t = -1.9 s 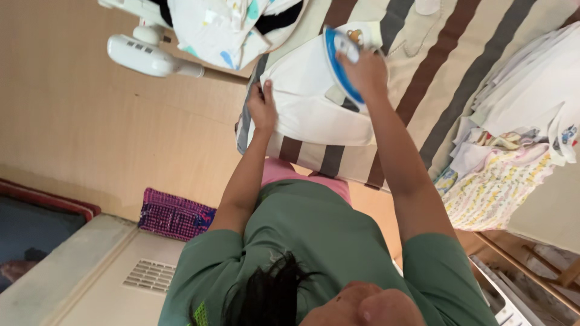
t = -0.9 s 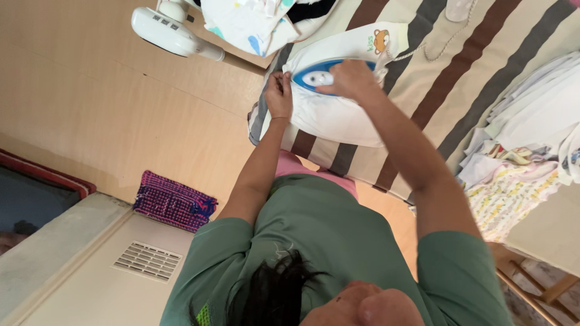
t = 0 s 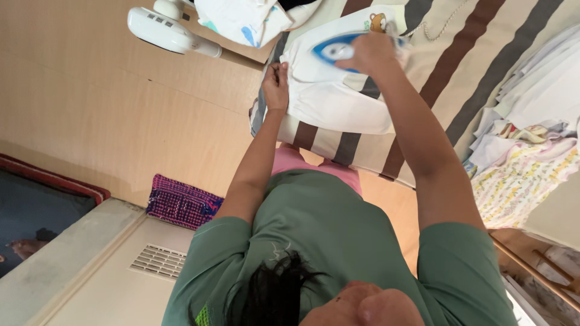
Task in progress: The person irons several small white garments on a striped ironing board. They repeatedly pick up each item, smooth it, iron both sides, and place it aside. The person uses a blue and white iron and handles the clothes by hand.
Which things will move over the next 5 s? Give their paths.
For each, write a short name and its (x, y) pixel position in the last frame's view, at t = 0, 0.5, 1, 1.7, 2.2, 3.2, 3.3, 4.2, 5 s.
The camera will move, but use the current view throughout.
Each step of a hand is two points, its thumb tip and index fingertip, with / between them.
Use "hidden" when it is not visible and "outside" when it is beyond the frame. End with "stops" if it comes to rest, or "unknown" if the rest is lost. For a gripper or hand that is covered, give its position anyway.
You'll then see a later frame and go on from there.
blue and white iron: (353, 51) (346, 98) (413, 108) (498, 146) (498, 146) (391, 108) (373, 118) (340, 110) (331, 115)
white baby pants with bear print: (323, 83) (328, 65) (335, 75) (433, 129) (447, 77) (328, 76) (325, 74) (325, 74) (331, 73)
left hand: (284, 65)/(283, 69) (295, 81)/(288, 78) (303, 76)/(292, 73) (456, 134)/(452, 116) (406, 41)/(406, 33) (292, 82)/(284, 81) (290, 80)/(283, 79) (289, 84)/(283, 87) (287, 59)/(279, 56)
right hand: (335, 71)/(360, 59) (325, 110)/(347, 107) (397, 104)/(416, 104) (410, 112)/(419, 81) (470, 116)/(477, 116) (378, 107)/(399, 115) (356, 119)/(378, 121) (323, 126)/(344, 119) (314, 129)/(335, 123)

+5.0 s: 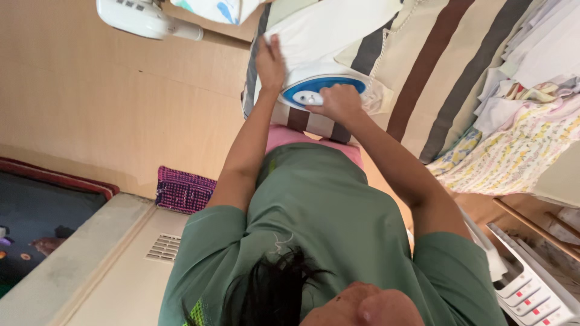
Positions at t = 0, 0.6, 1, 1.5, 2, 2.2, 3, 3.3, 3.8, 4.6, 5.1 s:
blue and white iron: (323, 92) (356, 22) (355, 23) (369, 9) (327, 14) (340, 27) (329, 35) (318, 41) (335, 30) (392, 46) (447, 88)
white baby pants with bear print: (322, 47) (317, 57) (317, 58) (317, 59) (315, 60) (317, 59) (315, 65) (318, 72) (317, 62) (320, 55) (412, 55)
left hand: (273, 35)/(265, 32) (273, 41)/(272, 45) (273, 41)/(271, 47) (271, 42)/(271, 46) (268, 40)/(268, 46) (269, 41)/(268, 48) (264, 43)/(258, 42) (266, 44)/(256, 40) (267, 44)/(259, 41) (281, 44)/(272, 50) (436, 64)/(436, 41)
right hand: (308, 109)/(330, 100) (343, 10)/(361, 11) (346, 11)/(371, 22) outside/(383, 15) (316, 18)/(345, 14) (328, 47)/(355, 31) (321, 58)/(340, 40) (311, 69)/(331, 49) (317, 37)/(342, 30) (386, 31)/(403, 40) (423, 70)/(451, 40)

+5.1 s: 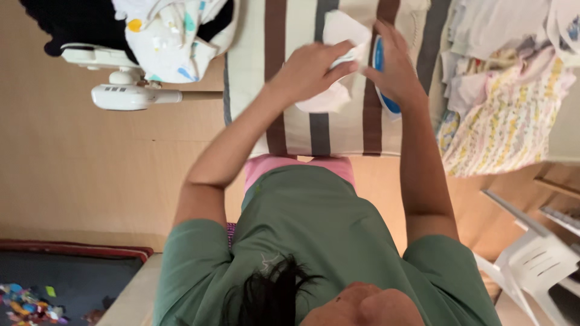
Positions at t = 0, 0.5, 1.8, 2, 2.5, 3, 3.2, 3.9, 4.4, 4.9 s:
blue and white iron: (385, 77) (385, 77) (320, 106) (289, 100) (289, 102) (300, 112) (310, 112) (297, 81) (298, 61) (278, 65)
white baby pants with bear print: (337, 62) (340, 37) (272, 79) (272, 76) (276, 72) (297, 85) (292, 83) (271, 85) (271, 88) (272, 92)
left hand: (353, 63)/(350, 45) (248, 44)/(255, 43) (241, 94)/(239, 95) (241, 94)/(239, 94) (241, 74)/(236, 69) (332, 16)/(319, 14) (329, 17)/(324, 18) (252, 60)/(243, 42) (241, 75)/(235, 79) (226, 76)/(228, 85)
right hand: (368, 71)/(380, 39) (405, 57)/(411, 55) (304, 114)/(327, 103) (275, 115)/(297, 105) (279, 118)/(300, 108) (283, 126)/(302, 122) (291, 124)/(311, 122) (286, 86)/(305, 88) (290, 50)/(312, 55) (266, 76)/(287, 64)

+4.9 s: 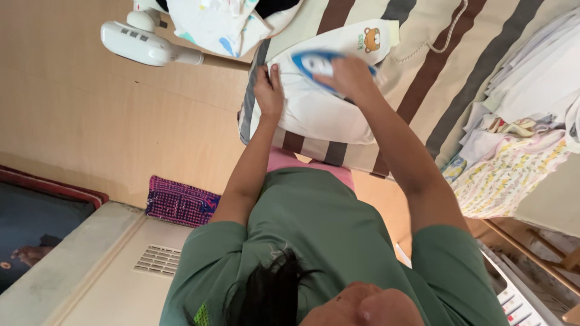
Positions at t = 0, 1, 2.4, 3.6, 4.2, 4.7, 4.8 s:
blue and white iron: (332, 70) (333, 69) (374, 61) (326, 117) (402, 111) (448, 77) (445, 76)
white baby pants with bear print: (315, 95) (320, 97) (320, 89) (321, 77) (324, 79) (395, 92) (433, 100)
left hand: (275, 65)/(272, 72) (281, 72)/(274, 71) (280, 71)/(274, 75) (284, 82)/(279, 83) (292, 80)/(282, 91) (404, 109)/(382, 104) (439, 138)/(418, 126)
right hand: (315, 77)/(338, 70) (328, 85)/(348, 70) (372, 42)/(375, 66) (309, 126)/(329, 125) (394, 102)/(404, 106) (430, 94)/(442, 83) (424, 95)/(438, 83)

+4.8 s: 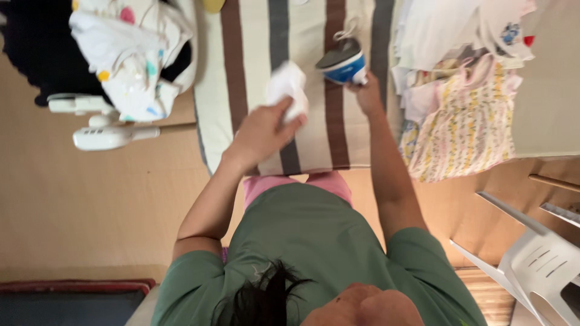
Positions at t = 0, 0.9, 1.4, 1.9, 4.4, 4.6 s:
white baby pants with bear print: (287, 91) (576, 71) (478, 3) (515, 11) stops
white baby pants with blue print: hidden hidden hidden hidden (330, 59) (333, 83)
left hand: (302, 118)/(288, 117) (521, 49)/(519, 38) outside (473, 18)/outside unknown
right hand: (346, 85)/(352, 70) outside outside outside (374, 69)/(384, 55) (349, 118)/(344, 113)

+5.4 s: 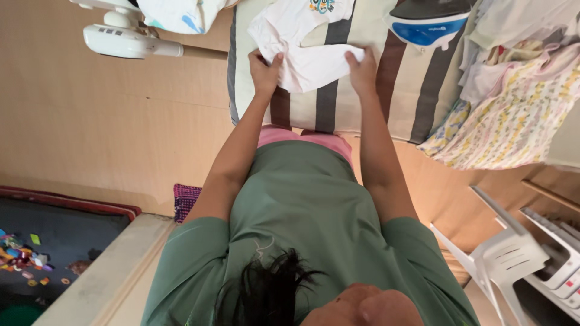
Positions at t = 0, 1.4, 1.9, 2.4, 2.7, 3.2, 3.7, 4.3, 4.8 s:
white baby pants with blue print: (299, 45) (289, 55) (295, 65) (298, 67) (297, 67) (297, 67) (296, 67) (294, 67) (293, 63)
left hand: (280, 53)/(264, 52) (287, 74)/(289, 71) (231, 49)/(219, 41) (298, 114)/(293, 112) (298, 111)/(293, 111) (296, 110)/(291, 109) (284, 109)/(280, 108) (296, 109)/(290, 108) (203, 70)/(205, 71)
right hand: (347, 55)/(360, 50) (293, 70)/(293, 71) (296, 111)/(296, 109) (304, 105)/(306, 104) (305, 104)/(306, 103) (304, 104)/(306, 102) (303, 103)/(307, 101) (303, 103)/(305, 102) (300, 95)/(304, 94)

